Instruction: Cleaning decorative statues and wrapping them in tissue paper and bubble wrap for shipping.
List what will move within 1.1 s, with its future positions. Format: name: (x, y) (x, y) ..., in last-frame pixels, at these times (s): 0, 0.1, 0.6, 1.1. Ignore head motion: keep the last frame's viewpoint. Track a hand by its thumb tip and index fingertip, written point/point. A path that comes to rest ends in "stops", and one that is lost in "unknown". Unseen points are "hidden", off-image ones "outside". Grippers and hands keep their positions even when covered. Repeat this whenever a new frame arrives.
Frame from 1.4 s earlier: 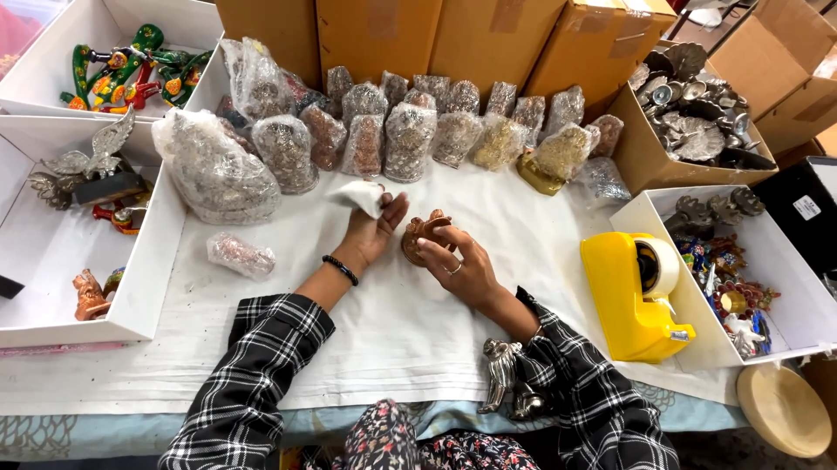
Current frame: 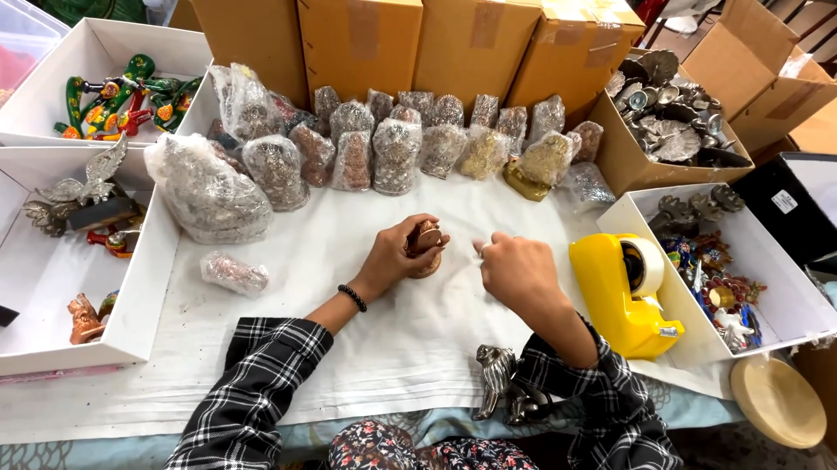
white tissue cloth: (481, 251) (470, 251) (473, 268) (476, 284)
right hand: (487, 263)/(470, 238) (475, 257)/(453, 206) (473, 272)/(443, 218) (490, 266)/(461, 212)

